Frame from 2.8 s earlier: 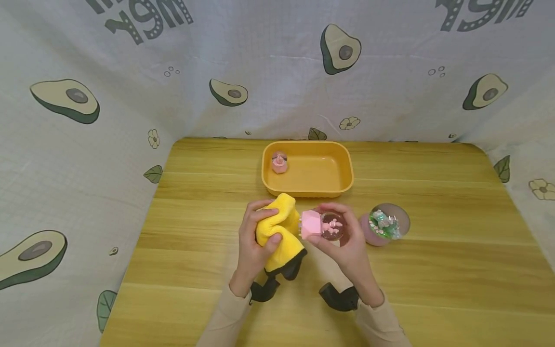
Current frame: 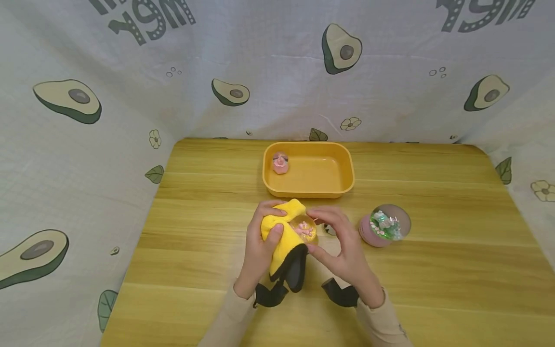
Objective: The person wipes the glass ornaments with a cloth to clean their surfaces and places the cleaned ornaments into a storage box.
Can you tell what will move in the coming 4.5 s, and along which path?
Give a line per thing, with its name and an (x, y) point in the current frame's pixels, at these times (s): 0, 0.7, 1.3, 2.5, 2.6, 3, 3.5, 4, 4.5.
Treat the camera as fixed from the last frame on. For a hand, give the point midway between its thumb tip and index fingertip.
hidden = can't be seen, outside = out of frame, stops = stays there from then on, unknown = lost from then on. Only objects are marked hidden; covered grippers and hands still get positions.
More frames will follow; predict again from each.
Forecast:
left hand: (295, 221) (301, 227) (293, 220) (292, 222) (292, 221) (298, 226) (300, 228) (295, 224) (303, 235)

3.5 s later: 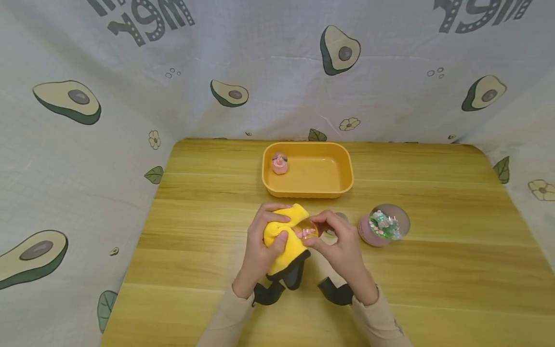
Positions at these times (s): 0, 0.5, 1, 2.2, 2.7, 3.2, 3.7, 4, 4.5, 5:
yellow cloth with dark edging: (285, 242) (280, 245) (290, 242) (280, 240) (287, 238) (286, 238) (278, 235) (273, 235) (269, 238) (268, 240)
small pink snow globe: (304, 232) (301, 237) (305, 231) (298, 228) (307, 226) (308, 224) (309, 224) (310, 218) (307, 197) (305, 181)
left hand: (299, 228) (294, 224) (302, 235) (293, 224) (300, 229) (300, 228) (289, 225) (282, 226) (279, 227) (277, 229)
right hand: (318, 233) (314, 239) (320, 234) (313, 230) (318, 224) (316, 221) (317, 220) (318, 212) (317, 192) (314, 173)

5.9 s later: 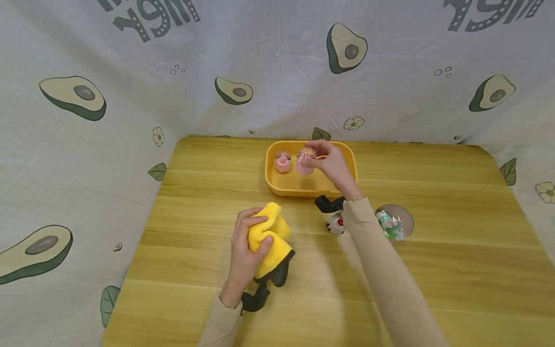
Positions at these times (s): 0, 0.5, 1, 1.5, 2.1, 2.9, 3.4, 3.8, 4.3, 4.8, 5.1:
right hand: (315, 152) (313, 152) (310, 154) (311, 155) (311, 155) (315, 148) (328, 137) (345, 142) (371, 170) (367, 207) (360, 225)

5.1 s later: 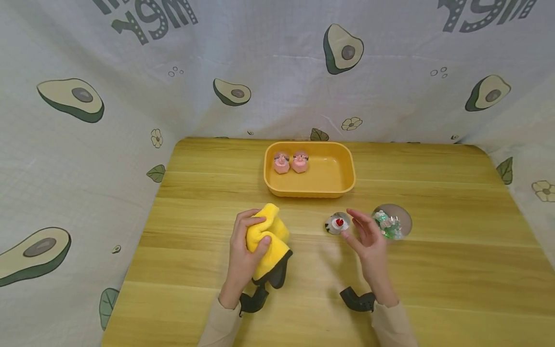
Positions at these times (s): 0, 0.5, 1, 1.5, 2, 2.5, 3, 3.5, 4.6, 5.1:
yellow cloth with dark edging: (268, 243) (268, 243) (269, 243) (269, 243) (270, 243) (270, 242) (271, 238) (276, 237) (286, 237) (292, 240)
white Christmas snow globe with red figure: (337, 224) (337, 224) (339, 224) (339, 225) (339, 224) (342, 224) (346, 223) (344, 222) (315, 232) (310, 237)
left hand: (277, 231) (278, 231) (278, 231) (279, 231) (278, 231) (279, 230) (283, 226) (288, 224) (299, 224) (305, 222)
right hand: (358, 224) (358, 227) (353, 225) (349, 226) (349, 227) (349, 228) (355, 229) (358, 224) (338, 233) (327, 245)

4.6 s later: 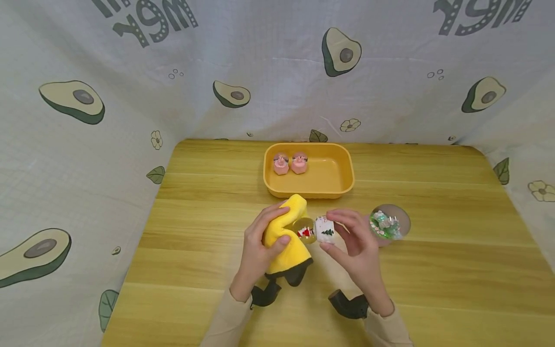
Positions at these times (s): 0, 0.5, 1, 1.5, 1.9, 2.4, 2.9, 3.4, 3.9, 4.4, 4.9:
yellow cloth with dark edging: (286, 237) (292, 240) (296, 245) (291, 246) stops
white Christmas snow globe with red figure: (315, 230) (310, 235) (306, 237) (304, 237) (301, 238) (307, 237) stops
left hand: (299, 223) (304, 222) (310, 233) (306, 233) (301, 229) (307, 236) (302, 225) (305, 233) (304, 231) (303, 230) (306, 235)
right hand: (337, 233) (326, 244) (325, 243) (322, 240) (320, 246) (323, 237) (320, 244) (325, 242) (324, 236) (323, 245) (322, 238)

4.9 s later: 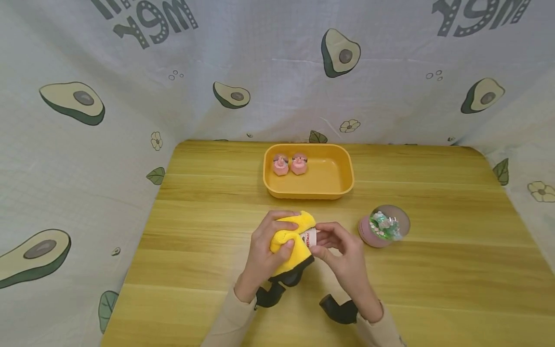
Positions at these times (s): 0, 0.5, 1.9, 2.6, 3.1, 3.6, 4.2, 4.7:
left hand: (305, 235) (298, 229) (297, 229) (294, 225) (298, 228) (299, 229) (298, 230) (300, 237)

